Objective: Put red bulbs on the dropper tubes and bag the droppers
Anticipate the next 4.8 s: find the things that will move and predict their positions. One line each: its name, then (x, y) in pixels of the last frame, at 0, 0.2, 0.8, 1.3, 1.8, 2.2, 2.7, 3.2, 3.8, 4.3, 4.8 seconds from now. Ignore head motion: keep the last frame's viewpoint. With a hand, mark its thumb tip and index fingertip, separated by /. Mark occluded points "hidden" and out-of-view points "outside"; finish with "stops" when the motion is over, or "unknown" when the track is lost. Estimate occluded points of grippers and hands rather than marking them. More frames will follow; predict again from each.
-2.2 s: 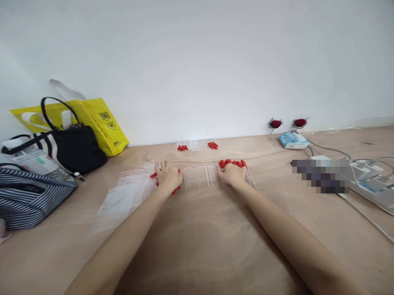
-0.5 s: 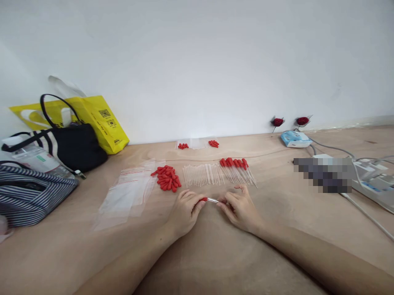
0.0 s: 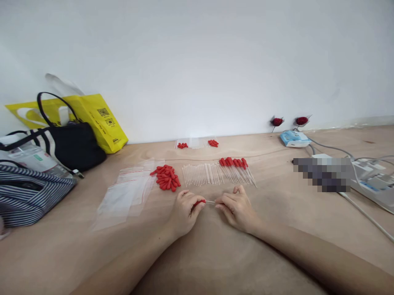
red rubber bulb: (201, 202) (203, 205) (203, 207) (213, 172) (225, 163) hidden hidden hidden hidden hidden hidden
clear glass dropper tube: (214, 202) (216, 205) (215, 206) (227, 180) (231, 172) hidden hidden hidden hidden hidden hidden
clear glass dropper tube: hidden hidden hidden hidden hidden hidden hidden hidden (222, 195) (226, 194) (214, 201)
left hand: (203, 203)/(205, 205) (206, 206)/(208, 209) (207, 207)/(208, 210) (198, 196)/(197, 183) (198, 199)/(200, 191) (180, 186)/(178, 184) (180, 184)/(177, 185) (180, 181)/(179, 183) (190, 200)/(203, 196) (201, 201)/(203, 202) (202, 200)/(205, 200)
right hand: (219, 204)/(218, 208) (220, 204)/(217, 207) (218, 205)/(215, 208) (229, 182)/(226, 183) (231, 170)/(232, 170) (224, 170)/(224, 172) (225, 170)/(226, 173) (225, 177)/(227, 179) (227, 201)/(225, 194) (227, 194)/(226, 195) (218, 203)/(216, 204)

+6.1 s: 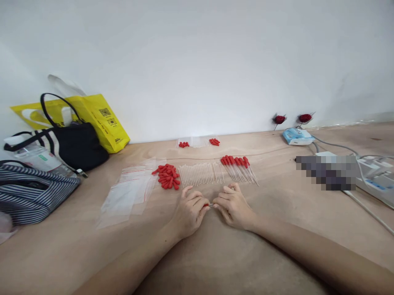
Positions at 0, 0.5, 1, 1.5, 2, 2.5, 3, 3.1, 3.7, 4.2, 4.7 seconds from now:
red rubber bulb: (205, 206) (205, 203) (210, 183) (221, 162) stops
clear glass dropper tube: (214, 205) (214, 203) (222, 189) (225, 172) stops
red rubber bulb: hidden hidden hidden hidden hidden hidden (177, 187) (190, 189) (203, 204) (202, 198) (201, 197)
clear glass dropper tube: hidden hidden hidden hidden hidden hidden (222, 197) (222, 197) (221, 198) (218, 197) (214, 201)
left hand: (208, 205)/(209, 208) (207, 204)/(209, 205) (201, 196)/(202, 184) (198, 196)/(199, 191) (191, 190)/(191, 187) (178, 188)/(175, 186) (180, 188)/(177, 192) (188, 192)/(186, 193) (206, 207)/(208, 202) (204, 200)/(206, 199) (203, 198)/(207, 200)
right hand: (215, 204)/(214, 207) (216, 203)/(213, 206) (221, 190)/(219, 189) (224, 167)/(225, 167) (223, 171)/(226, 175) (224, 174)/(225, 175) (230, 197)/(232, 199) (229, 199)/(230, 198) (225, 200)/(220, 197) (223, 198)/(222, 201) (218, 206)/(213, 205)

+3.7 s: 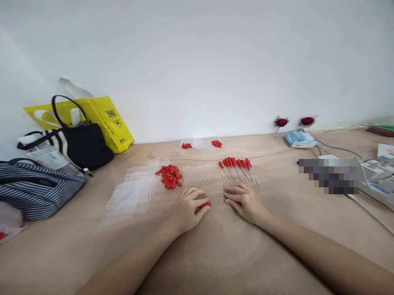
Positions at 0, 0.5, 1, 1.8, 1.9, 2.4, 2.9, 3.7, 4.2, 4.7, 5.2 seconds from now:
red rubber bulb: (206, 204) (205, 199) (204, 197) (206, 206) (207, 207) (208, 202) (223, 164) hidden hidden hidden hidden
clear glass dropper tube: (223, 199) (220, 198) (216, 202) (217, 207) (217, 206) (218, 202) (231, 173) hidden hidden hidden hidden
red rubber bulb: hidden hidden hidden hidden hidden hidden hidden hidden (186, 190) (201, 199) (202, 199)
clear glass dropper tube: hidden hidden hidden hidden hidden hidden hidden hidden hidden (224, 190) (221, 200)
left hand: (208, 207)/(210, 202) (207, 200)/(209, 200) (206, 198)/(209, 200) (211, 207)/(212, 210) (211, 207)/(212, 209) (208, 203)/(214, 201) (201, 198)/(202, 184) (178, 184)/(178, 180) (186, 189)/(189, 190) (202, 208)/(204, 201) (203, 199)/(205, 200)
right hand: (227, 201)/(222, 198) (226, 199)/(224, 202) (220, 206)/(215, 205) (220, 206)/(217, 209) (219, 206)/(217, 209) (219, 205)/(217, 207) (229, 170)/(229, 174) (221, 171)/(224, 173) (222, 173)/(225, 176) (225, 189)/(227, 191) (225, 199)/(222, 197)

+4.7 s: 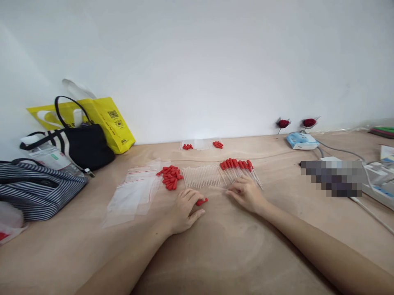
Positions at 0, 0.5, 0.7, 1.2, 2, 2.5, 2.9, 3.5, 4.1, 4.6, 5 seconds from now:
red rubber bulb: (202, 201) (203, 200) (203, 198) (205, 197) (207, 207) (206, 206) (207, 207) (223, 165) (221, 165) hidden hidden
clear glass dropper tube: (226, 192) (222, 201) (222, 198) (219, 198) (219, 206) (220, 206) (220, 206) (231, 175) (226, 173) hidden hidden
left hand: (203, 210)/(205, 202) (204, 200)/(206, 202) (204, 199)/(207, 199) (206, 200)/(210, 197) (211, 209)/(213, 210) (213, 210)/(213, 206) (212, 208)/(213, 209) (196, 194)/(195, 180) (187, 189)/(184, 182) (176, 184)/(172, 182) (175, 183)/(172, 185)
right hand: (227, 190)/(229, 193) (227, 200)/(224, 198) (228, 198)/(226, 200) (225, 201)/(221, 200) (223, 207)/(219, 208) (223, 205)/(222, 209) (223, 206)/(220, 210) (229, 176)/(228, 174) (223, 172)/(223, 172) (224, 175)/(225, 177) (226, 177)/(228, 179)

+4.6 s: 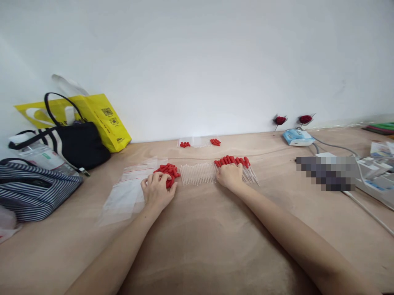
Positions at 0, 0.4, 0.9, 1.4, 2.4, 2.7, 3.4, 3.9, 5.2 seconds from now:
red rubber bulb: hidden (167, 184) (202, 204) (202, 199) (202, 200) (203, 206) (205, 205) (204, 204) (217, 164)
clear glass dropper tube: hidden hidden (225, 200) (223, 199) (215, 202) (216, 204) (217, 204) (217, 203) (221, 173)
left hand: (174, 183)/(169, 180) (172, 181)/(169, 184) (202, 205)/(201, 205) (203, 200)/(207, 200) (205, 200)/(208, 202) (208, 205)/(211, 208) (210, 208)/(211, 206) (206, 205)/(209, 197) (179, 184)/(176, 181)
right hand: (221, 172)/(222, 175) (223, 175)/(225, 176) (232, 199)/(233, 199) (227, 199)/(224, 199) (221, 206)/(216, 206) (223, 205)/(218, 207) (220, 204)/(216, 206) (221, 204)/(219, 204) (217, 171)/(222, 174)

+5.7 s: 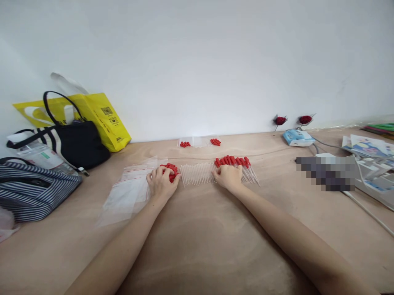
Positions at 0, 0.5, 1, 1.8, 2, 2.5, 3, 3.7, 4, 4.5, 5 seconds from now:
red rubber bulb: hidden (194, 187) (205, 204) (204, 196) (203, 195) (201, 199) (205, 204) (204, 189) (218, 163) (217, 164) hidden
clear glass dropper tube: hidden hidden (222, 196) (219, 194) (217, 196) (215, 199) (217, 203) (217, 197) (227, 172) (224, 172) hidden
left hand: (179, 174)/(173, 175) (190, 189)/(190, 188) (206, 207)/(208, 197) (205, 198)/(208, 198) (205, 197)/(207, 197) (206, 198)/(206, 202) (209, 205)/(210, 207) (202, 194)/(203, 186) (198, 192)/(198, 181) (193, 190)/(193, 185) (171, 182)/(169, 180)
right hand: (215, 171)/(220, 176) (217, 171)/(219, 176) (230, 197)/(232, 198) (225, 195)/(224, 197) (222, 198)/(220, 199) (222, 202)/(215, 200) (221, 204)/(217, 205) (221, 198)/(218, 199) (228, 170)/(226, 170) (220, 169)/(222, 171) (215, 171)/(218, 173)

